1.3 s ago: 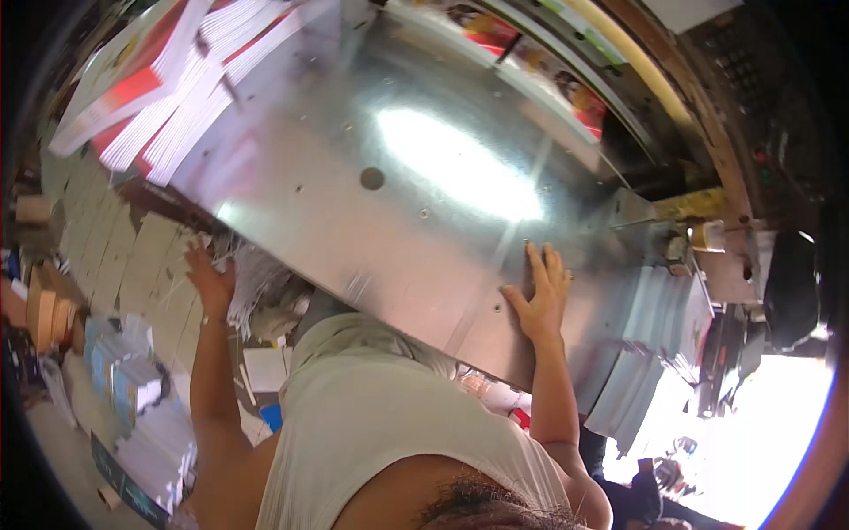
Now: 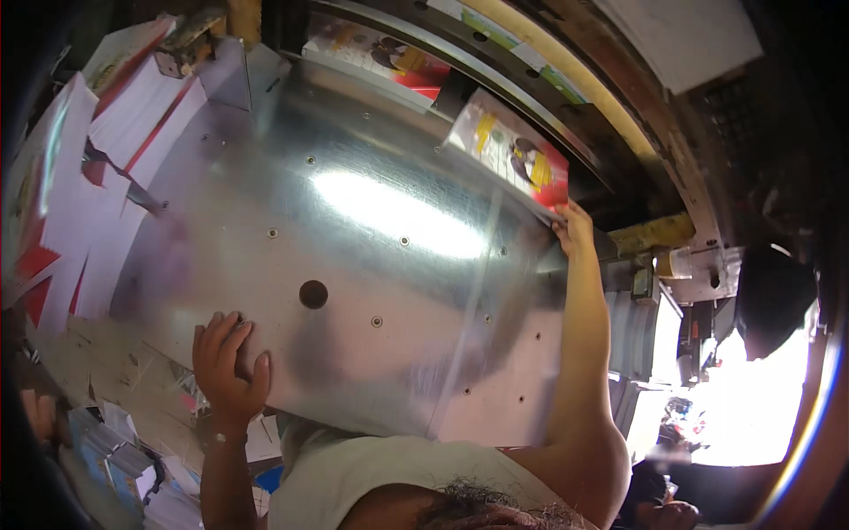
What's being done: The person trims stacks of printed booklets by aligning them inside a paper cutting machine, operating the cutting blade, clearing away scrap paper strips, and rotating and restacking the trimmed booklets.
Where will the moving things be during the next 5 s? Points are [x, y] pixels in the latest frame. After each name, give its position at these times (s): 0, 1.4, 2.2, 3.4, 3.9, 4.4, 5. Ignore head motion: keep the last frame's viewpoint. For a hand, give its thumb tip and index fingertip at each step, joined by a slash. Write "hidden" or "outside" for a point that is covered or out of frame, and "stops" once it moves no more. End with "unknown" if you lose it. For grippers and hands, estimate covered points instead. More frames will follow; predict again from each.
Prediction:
stack of red and white booklets: [511, 150] [460, 340] [464, 316] [455, 313] stops
stack of red and white booklets: [378, 57] [378, 57] [378, 57] [379, 114] [270, 259] [296, 310] [422, 463]
left hand: [257, 358]/[243, 327] [434, 434]/[429, 379] [333, 386]/[324, 359] [330, 395]/[325, 384] [184, 352]/[171, 325] [251, 404]/[266, 390] [356, 527]/[347, 467]
right hand: [556, 205]/[557, 193] [476, 318]/[501, 276] [458, 222]/[467, 188] [466, 143]/[466, 132] [332, 176]/[309, 149] [313, 417]/[285, 391] [508, 393]/[504, 375]

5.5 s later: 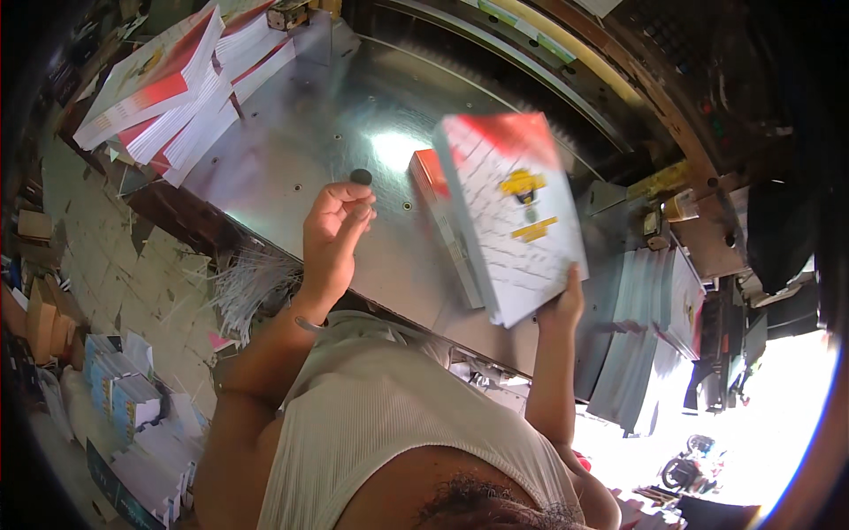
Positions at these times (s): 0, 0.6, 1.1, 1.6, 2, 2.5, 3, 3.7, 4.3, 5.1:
stack of red and white booklets: [444, 223] [444, 223] [368, 233] [336, 238] [399, 182] [422, 185] [425, 201] [429, 189] [359, 129] outside
stack of red and white booklets: [512, 215] [497, 223] [366, 228] [336, 237] [395, 235] [415, 228] [420, 235] [426, 231] [342, 155] outside
left hand: [362, 208]/[365, 192] [342, 258]/[341, 248] [288, 256]/[284, 245] [277, 278]/[267, 264] [310, 263]/[302, 225] [334, 233]/[319, 193] [337, 239]/[323, 208] [330, 237]/[329, 216] [249, 199]/[246, 163] unknown
right hand: [575, 262]/[558, 251] [561, 260]/[555, 242] [483, 234]/[496, 203] [418, 204]/[429, 180] [497, 244]/[495, 202] [479, 262]/[500, 234] [478, 269]/[497, 246] [492, 266]/[499, 243] [458, 212]/[464, 198] outside

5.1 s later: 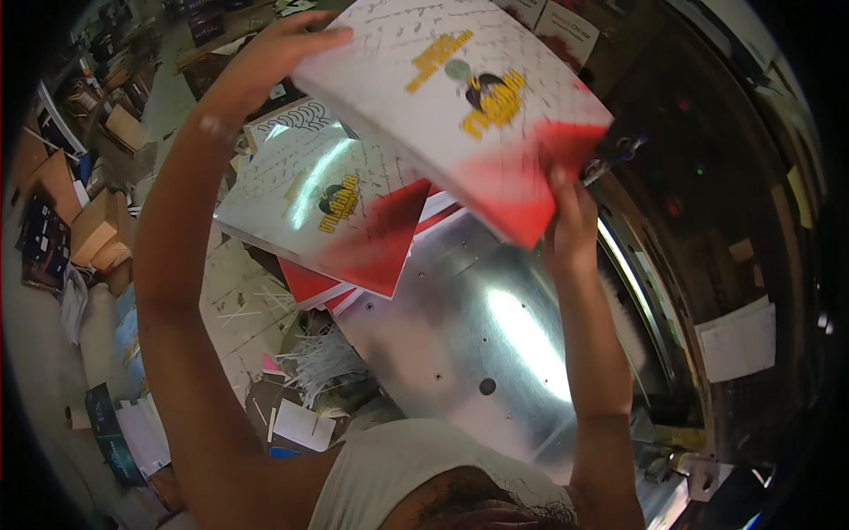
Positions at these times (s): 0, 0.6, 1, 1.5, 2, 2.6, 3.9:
stack of red and white booklets: [444, 119] [410, 118] [413, 132] [410, 127] [424, 131] stops
stack of red and white booklets: [458, 99] [419, 103] [418, 123] [412, 117] [431, 123] stops
left hand: [349, 36]/[341, 18] [350, 69]/[341, 60] [354, 100]/[346, 90] [342, 100]/[334, 69] [476, 269]/[499, 219] [478, 475]/[493, 466] [496, 499]/[514, 490]
right hand: [560, 170]/[541, 159] [485, 127]/[477, 143] [477, 146]/[472, 158] [524, 344]/[541, 322] [488, 451]/[517, 435] outside/[536, 527] outside

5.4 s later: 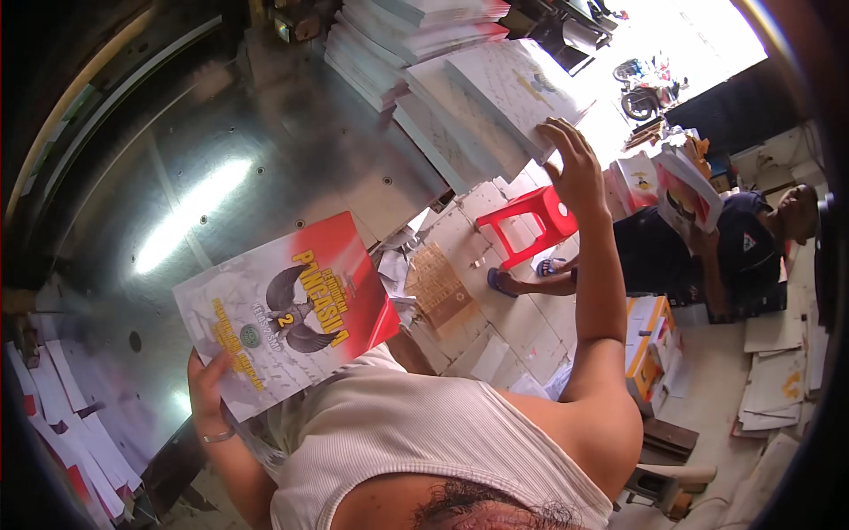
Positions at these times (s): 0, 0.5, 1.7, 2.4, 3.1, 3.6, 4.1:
stack of red and white booklets: [288, 315] [280, 312] [254, 324] [132, 380] [170, 362] [153, 382] [167, 351]
stack of red and white booklets: [517, 93] [521, 40] [319, 192] stops
single red and white booklet: hidden hidden hidden hidden hidden [185, 379] [141, 86]
left hand: [221, 355]/[220, 330] [219, 352]/[210, 331] [226, 379]/[209, 355] [146, 415]/[114, 402] [185, 417]/[162, 409] [179, 416]/[158, 410] [180, 408]/[162, 400]
right hand: [550, 160]/[548, 124] [564, 52]/[577, 38] [348, 221]/[341, 149] [167, 305]/[161, 241] [210, 278]/[190, 225] [218, 301]/[207, 275] outside

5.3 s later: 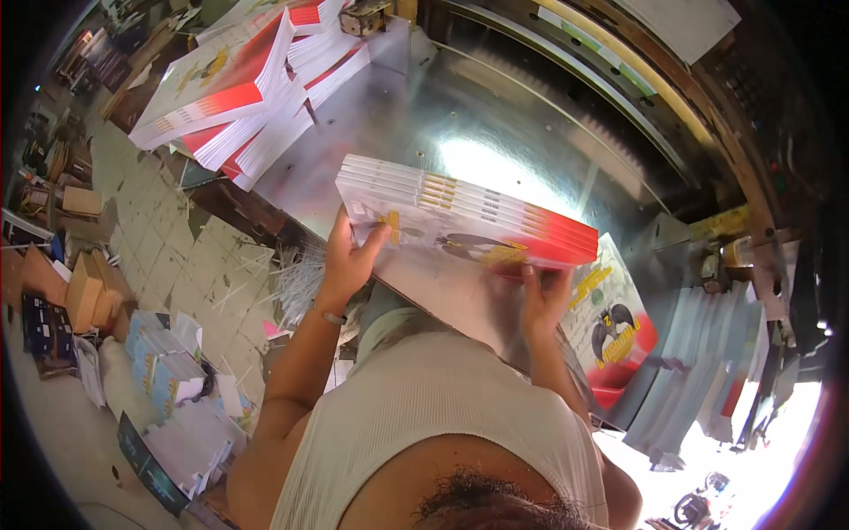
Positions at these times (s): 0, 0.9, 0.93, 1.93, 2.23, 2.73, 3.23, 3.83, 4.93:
stack of red and white booklets: [464, 223] [457, 230] [457, 233] [533, 144] [539, 107] [519, 58] [509, 53] stops
stack of red and white booklets: [605, 322] [605, 322] [605, 322] [605, 322] [605, 322] [605, 322] [605, 322] [588, 315] [415, 268]
left hand: [387, 228]/[374, 202] [367, 242]/[363, 218] [366, 243]/[362, 219] [471, 132]/[460, 130] [488, 82]/[473, 67] [520, 51]/[495, 75] [511, 41]/[527, 52] [514, 167]/[519, 167] [354, 275]/[360, 271]
right hand: [525, 267]/[552, 243] [524, 283]/[528, 265] [523, 283]/[527, 266] [594, 198]/[589, 191] [588, 152]/[592, 153] [575, 92]/[572, 93] [579, 86]/[577, 94] [613, 364]/[646, 351] [479, 305]/[501, 268]

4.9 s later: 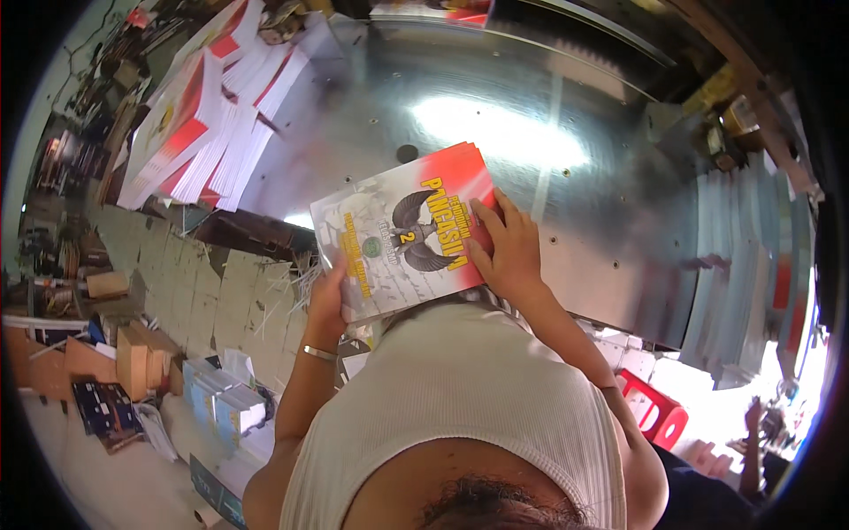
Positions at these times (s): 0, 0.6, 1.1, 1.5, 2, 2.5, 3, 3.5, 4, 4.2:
stack of red and white booklets: [405, 232] [450, 205] [470, 193] [476, 196] [463, 206] [457, 208] [514, 162] [555, 79] [544, 44] [545, 45]
left hand: [344, 255]/[353, 251] [370, 225]/[343, 182] [398, 221]/[385, 194] [404, 215]/[388, 196] [380, 219]/[364, 195] [371, 222]/[362, 204] [425, 172]/[423, 160] [500, 70]/[490, 66] [524, 32]/[500, 60] [526, 27]/[515, 56]
right hand: [472, 246]/[481, 201] [544, 213]/[563, 178] [545, 224]/[565, 199] [540, 225]/[561, 205] [531, 233]/[548, 214] [541, 238]/[548, 223] [589, 217]/[595, 201] [613, 120]/[612, 122] [609, 75]/[610, 78] [611, 75]/[612, 78]

